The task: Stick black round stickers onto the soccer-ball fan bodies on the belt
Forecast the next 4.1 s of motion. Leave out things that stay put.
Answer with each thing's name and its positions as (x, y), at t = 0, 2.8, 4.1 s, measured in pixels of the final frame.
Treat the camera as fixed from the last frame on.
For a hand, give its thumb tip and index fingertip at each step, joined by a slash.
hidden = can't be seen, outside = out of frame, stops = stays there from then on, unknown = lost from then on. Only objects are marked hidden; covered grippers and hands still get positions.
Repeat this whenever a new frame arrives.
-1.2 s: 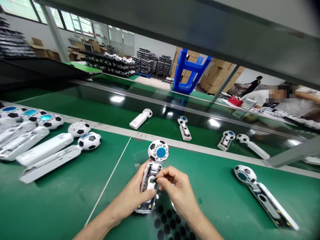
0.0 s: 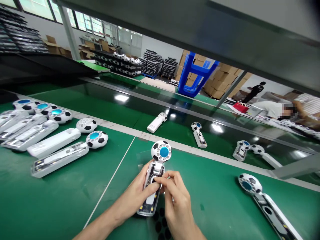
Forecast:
white soccer-ball fan body: (154, 179) (64, 134) (64, 134)
white soccer-ball fan body: (69, 155) (156, 163) (164, 177)
black round sticker: hidden (185, 174) (162, 181)
left hand: (159, 180)/(157, 160) (162, 172)/(159, 169) (164, 189)/(165, 174)
right hand: (167, 187)/(154, 181) (184, 174)/(185, 175) (167, 179)/(163, 184)

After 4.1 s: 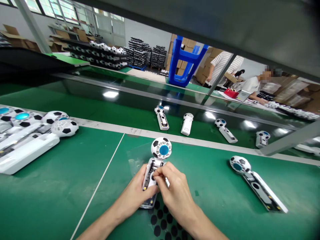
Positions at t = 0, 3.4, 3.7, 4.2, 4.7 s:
white soccer-ball fan body: (30, 135) (40, 157) (103, 154) (119, 173) (131, 171)
black round sticker: hidden (168, 196) (157, 185) (156, 179) (143, 172)
left hand: (156, 184)/(157, 168) (72, 152)/(65, 152) (108, 147)/(122, 150) (128, 166)/(134, 164) (143, 175)/(136, 157)
right hand: (158, 175)/(154, 180) (166, 195)/(168, 196) (156, 182)/(158, 181) (154, 179)/(155, 174) (147, 170)/(145, 176)

